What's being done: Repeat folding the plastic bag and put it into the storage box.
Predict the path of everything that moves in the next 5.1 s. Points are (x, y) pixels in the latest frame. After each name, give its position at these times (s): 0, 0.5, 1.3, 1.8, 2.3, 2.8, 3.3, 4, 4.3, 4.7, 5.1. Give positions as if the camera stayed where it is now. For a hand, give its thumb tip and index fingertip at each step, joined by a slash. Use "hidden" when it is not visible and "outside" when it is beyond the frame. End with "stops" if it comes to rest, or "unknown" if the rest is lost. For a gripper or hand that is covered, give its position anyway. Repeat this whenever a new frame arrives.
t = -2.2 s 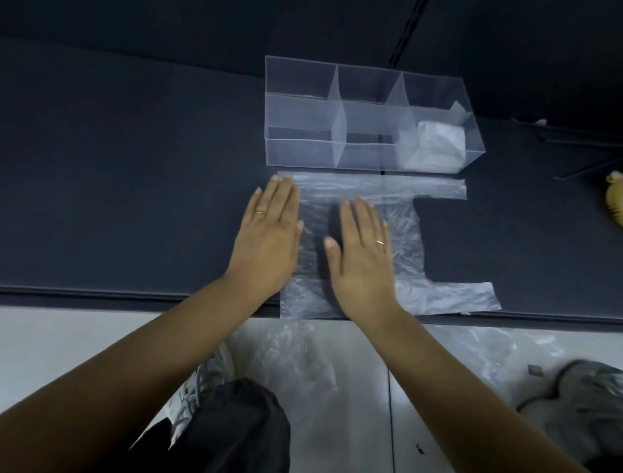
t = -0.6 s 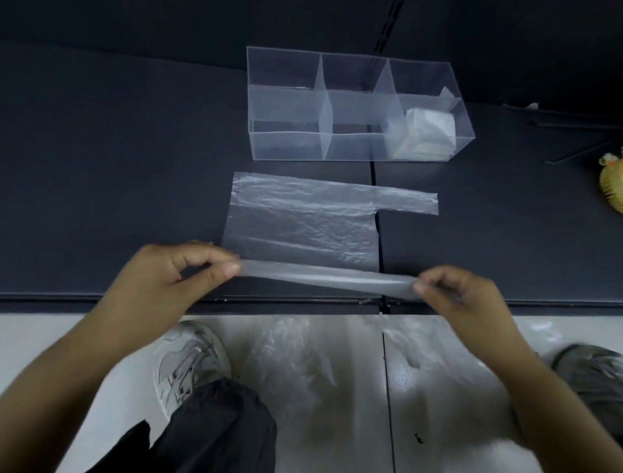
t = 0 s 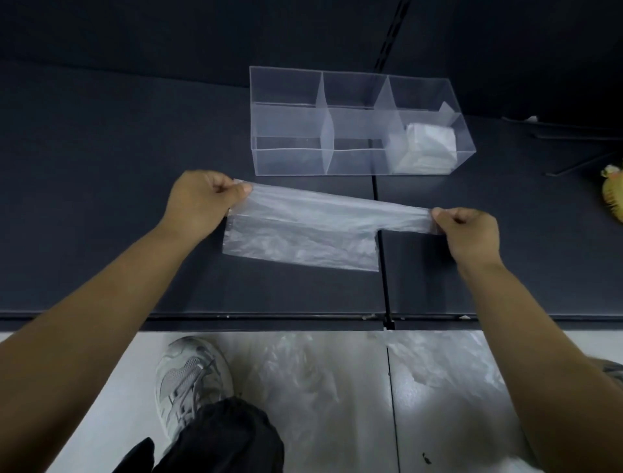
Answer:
translucent plastic bag: (316, 226) (319, 228) (309, 227) (315, 224) (321, 227) (313, 226) (318, 225) (320, 226) (317, 226) (326, 244) (329, 256)
left hand: (250, 183)/(244, 195) (288, 216)/(283, 185) (262, 235)/(228, 181) (318, 282)/(312, 222) (301, 253)/(301, 251) (229, 217)/(231, 222) (307, 269)/(285, 217) (306, 275)/(283, 230) (305, 274)/(282, 229) (300, 273)/(293, 225) (415, 295)/(422, 251)
right hand: (432, 207)/(432, 223) (437, 210)/(443, 212) (394, 219)/(419, 191) (368, 259)/(368, 260) (324, 288)/(332, 221) (358, 225)/(363, 239) (355, 219)/(358, 230) (386, 235)/(402, 199) (415, 217)/(415, 212) (428, 270)/(434, 265) (427, 274)/(410, 262)

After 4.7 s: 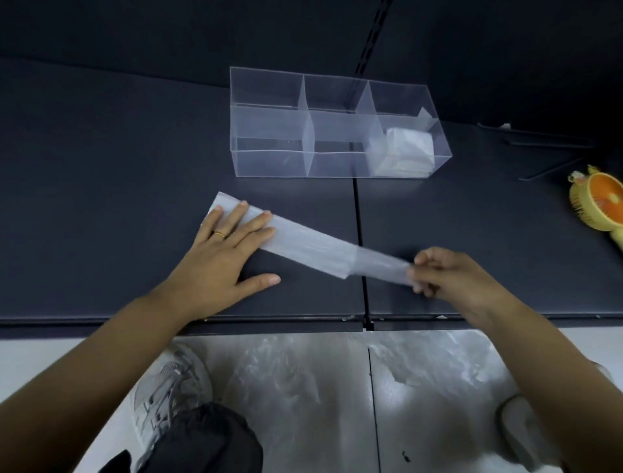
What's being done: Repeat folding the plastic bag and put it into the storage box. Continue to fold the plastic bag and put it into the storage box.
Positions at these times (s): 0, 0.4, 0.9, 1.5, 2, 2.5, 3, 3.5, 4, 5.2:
translucent plastic bag: (307, 246) (306, 258) (296, 236) (290, 248) (284, 229) (282, 224) (279, 224) (278, 223) (274, 234) (414, 138)
left hand: (280, 275)/(274, 227) (392, 296)/(398, 253) (293, 207)/(313, 205) (307, 257)/(306, 224) (301, 242)/(310, 235) (260, 202)/(272, 207) (284, 238)/(265, 194) (291, 244)/(252, 187) (284, 264)/(238, 207) (298, 276)/(303, 265)
right hand: (406, 272)/(412, 267) (401, 276)/(386, 263) (324, 228)/(314, 247) (328, 258)/(330, 245) (327, 228)/(328, 207) (298, 227)/(304, 220) (289, 223)/(298, 216) (307, 224)/(315, 219) (286, 232)/(295, 214) (434, 128)/(440, 127)

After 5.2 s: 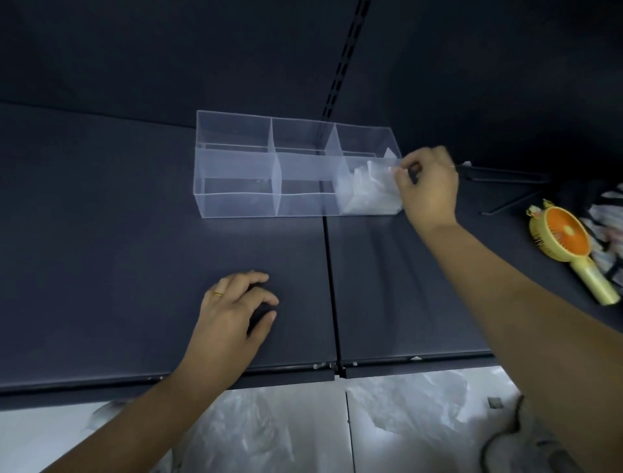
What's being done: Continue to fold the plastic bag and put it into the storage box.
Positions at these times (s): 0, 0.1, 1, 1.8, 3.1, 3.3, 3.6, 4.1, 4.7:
translucent plastic bag: (409, 402) (409, 402) (426, 443) (474, 409) (420, 332) (403, 316) (377, 339) (274, 326) (273, 330)
left hand: (267, 321)/(272, 309) (266, 323)/(271, 310) (274, 340)/(267, 293) (372, 291)/(359, 283) (318, 282)/(325, 219) (301, 267)/(298, 279) (309, 302)/(306, 283) (232, 248)/(234, 259) (208, 244)/(214, 262)
right hand: (398, 169)/(404, 168) (374, 177)/(378, 193) (441, 403)/(462, 431) (522, 129)/(465, 181) (442, 211)/(434, 234) (435, 188)/(436, 214) (379, 218)/(395, 233) (414, 229)/(407, 251) (370, 236)/(371, 223)

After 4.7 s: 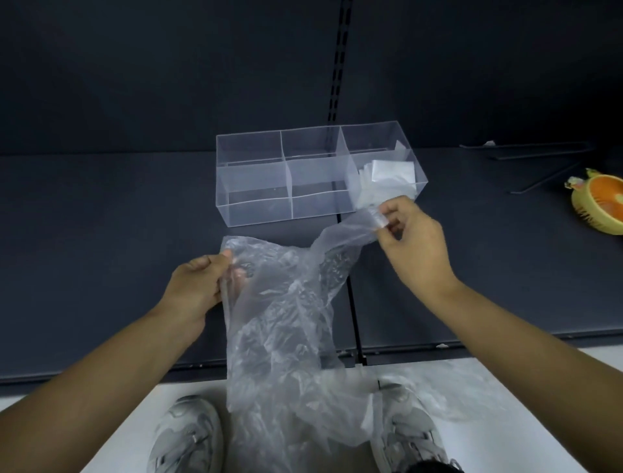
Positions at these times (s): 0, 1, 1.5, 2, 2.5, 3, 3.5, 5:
translucent plastic bag: (287, 317) (315, 288) (308, 292) (323, 279) (326, 288) (326, 291) (324, 294) (340, 292)
left hand: (231, 248)/(237, 263) (231, 241)/(241, 255) (254, 316)/(258, 318) (232, 316)/(230, 322) (263, 321)/(254, 340) (256, 327)/(244, 356) (296, 320)/(282, 275) (298, 327)/(279, 281)
right hand: (378, 226)/(377, 213) (423, 225)/(420, 242) (392, 347)/(394, 364) (434, 314)/(438, 304) (458, 310)/(459, 302) (472, 310)/(475, 306) (302, 317)/(305, 273) (443, 304)/(461, 271)

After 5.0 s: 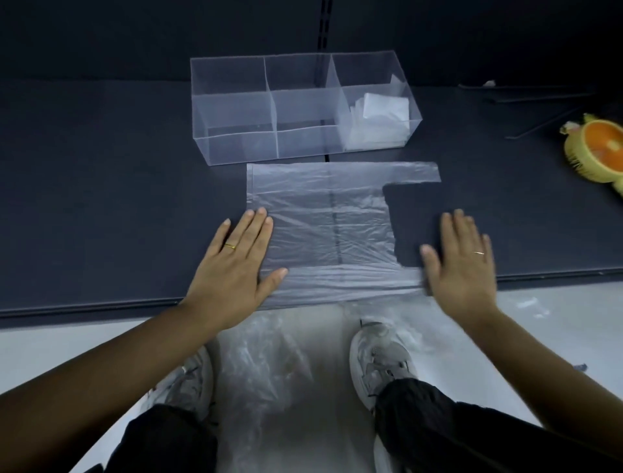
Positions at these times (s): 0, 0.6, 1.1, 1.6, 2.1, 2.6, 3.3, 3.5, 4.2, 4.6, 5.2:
translucent plastic bag: (326, 234) (315, 236) (289, 234) (291, 223) (292, 222) (287, 224) (286, 225) (285, 224) (284, 224) (282, 221) (290, 222)
left hand: (283, 266)/(264, 222) (265, 301)/(274, 289) (199, 246)/(215, 242) (217, 198)/(207, 220) (252, 231)/(239, 195) (249, 250)/(219, 197) (289, 284)/(281, 225) (284, 271)/(275, 232) (234, 251)/(241, 245) (199, 218)/(202, 225) (272, 273)/(254, 220)
right hand: (428, 245)/(447, 215) (333, 301)/(325, 283) (428, 241)/(427, 249) (396, 187)/(405, 197) (330, 186)/(325, 167) (328, 210)/(336, 174) (338, 250)/(341, 249) (339, 242)/(341, 249) (330, 232)/(324, 233) (334, 207)/(340, 215) (331, 204)/(335, 188)

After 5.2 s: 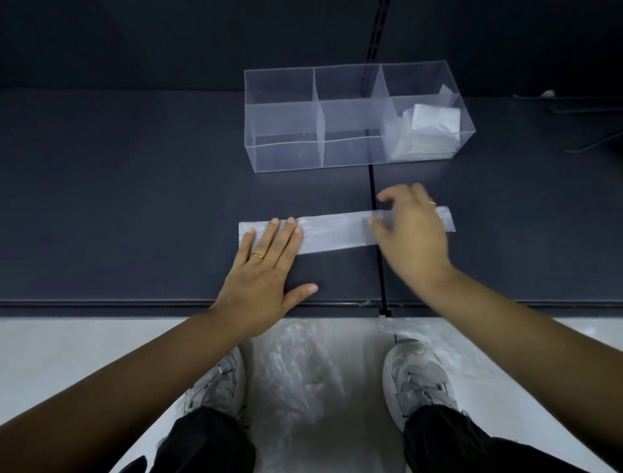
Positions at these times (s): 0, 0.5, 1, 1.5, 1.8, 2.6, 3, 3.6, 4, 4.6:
translucent plastic bag: (333, 232) (340, 232) (337, 233) (355, 267) (339, 255) (337, 265) (326, 253) (318, 244) stops
left hand: (313, 282)/(296, 227) (314, 281)/(295, 233) (312, 280)/(297, 233) (420, 347)/(417, 262) (408, 264)/(426, 255) (323, 241)/(325, 215) (350, 279)/(352, 258) (316, 242)/(326, 239) (290, 233)/(284, 220) (317, 259)/(322, 227)
right hand: (374, 216)/(380, 199) (387, 261)/(399, 209) (433, 220)/(436, 223) (450, 312)/(442, 299) (458, 199)/(409, 222) (366, 279)/(367, 272) (372, 247)/(364, 247) (334, 252)/(337, 254) (328, 255)/(344, 265) (326, 253)/(348, 267)

